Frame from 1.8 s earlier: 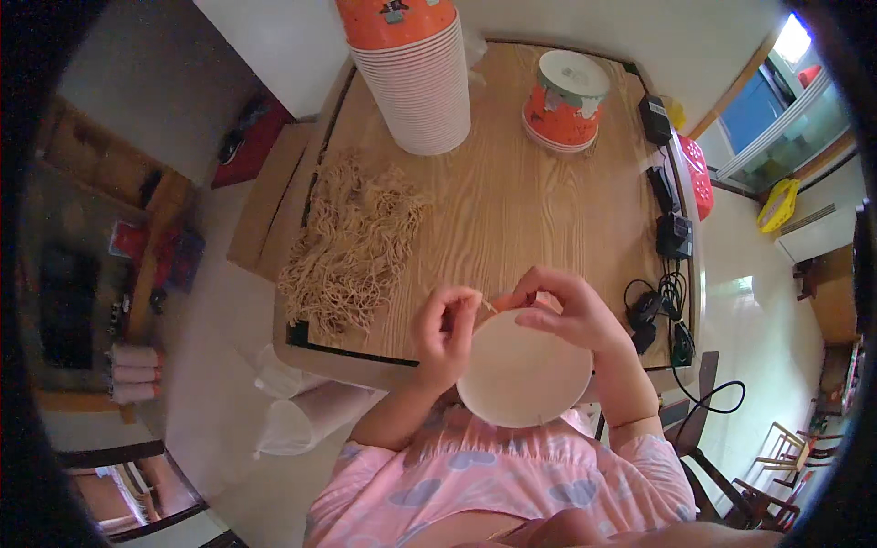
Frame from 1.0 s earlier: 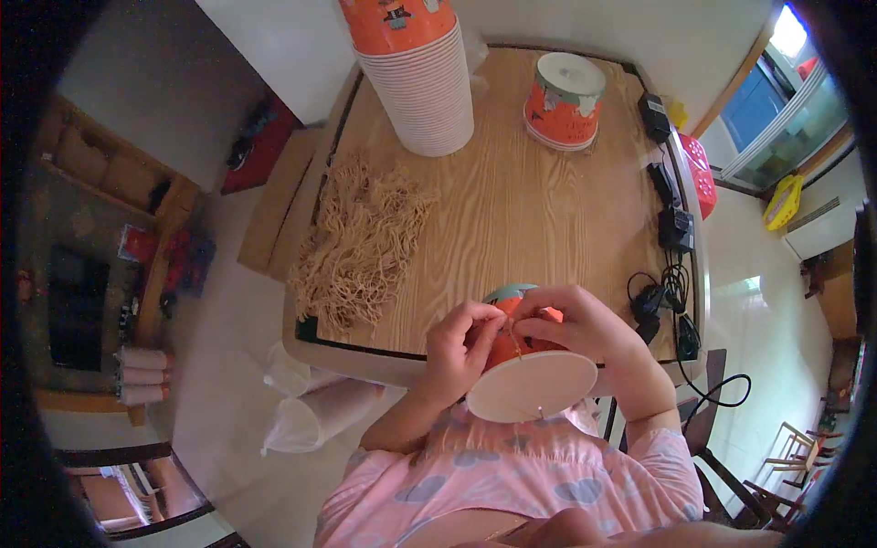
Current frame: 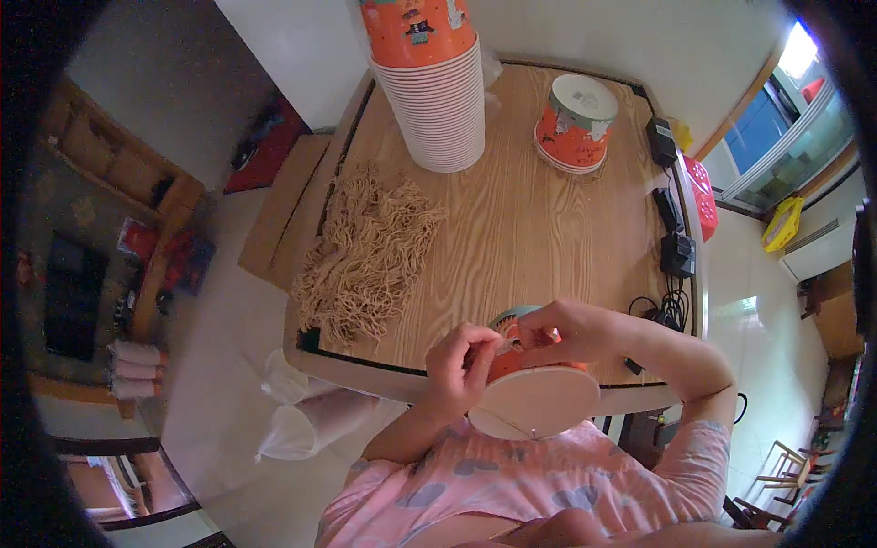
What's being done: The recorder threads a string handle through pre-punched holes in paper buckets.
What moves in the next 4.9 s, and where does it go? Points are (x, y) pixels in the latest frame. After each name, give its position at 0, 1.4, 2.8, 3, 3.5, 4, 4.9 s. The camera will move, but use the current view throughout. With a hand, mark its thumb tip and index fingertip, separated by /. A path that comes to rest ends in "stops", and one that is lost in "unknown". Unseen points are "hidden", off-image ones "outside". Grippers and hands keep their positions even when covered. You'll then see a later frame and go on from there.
orange and green paper bucket: (534, 374) (533, 381) (534, 364) (542, 337) (525, 343) (523, 323) (467, 216)
tan string handle: (515, 348) (530, 385) (509, 316) hidden hidden hidden hidden
left hand: (496, 341)/(492, 335) (510, 381)/(509, 372) (499, 326)/(494, 325) (491, 299)/(488, 297) (474, 293)/(471, 292) (506, 316)/(505, 306) (471, 266)/(475, 257)
right hand: (523, 366)/(534, 358) (540, 393)/(536, 386) (527, 323)/(525, 314) (533, 286)/(535, 274) (566, 290)/(571, 275) (560, 287)/(560, 274) (555, 240)/(568, 199)

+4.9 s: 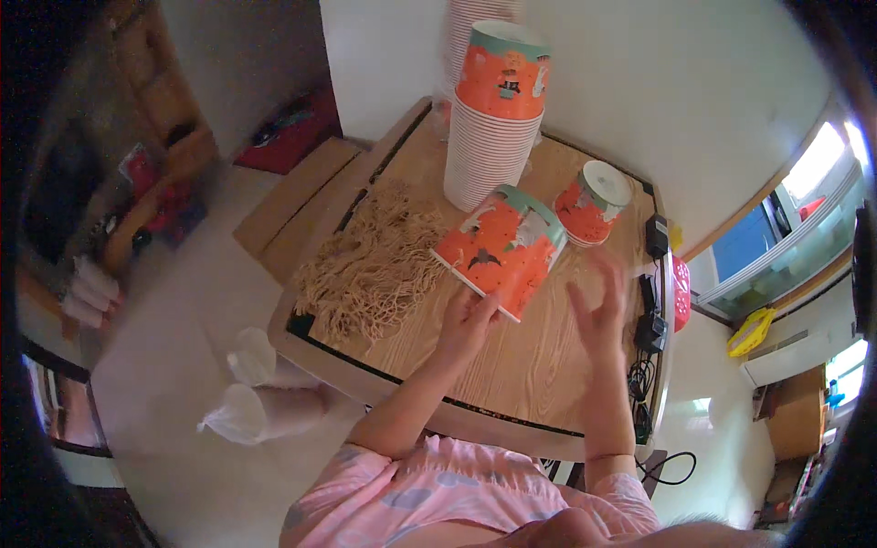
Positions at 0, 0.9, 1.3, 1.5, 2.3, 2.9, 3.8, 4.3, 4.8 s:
orange and green paper bucket: (503, 251) (539, 216) (492, 229) (496, 227) (551, 214) (532, 218) (632, 178) (627, 171) (622, 173)
left hand: (495, 292)/(498, 287) (516, 295)/(510, 269) (550, 309)/(544, 271) (553, 309)/(547, 266) (458, 261)/(457, 250) (477, 215)/(472, 197) (561, 280)/(562, 260) (586, 264)/(587, 246) (587, 271)/(587, 248)
right hand: (567, 289)/(587, 257) (590, 258)/(597, 253) (533, 298)/(552, 261) (530, 292)/(549, 259) (578, 260)/(587, 250) (594, 275)/(599, 261) (681, 208)/(677, 197) (672, 195)/(669, 186) (663, 193)/(661, 186)

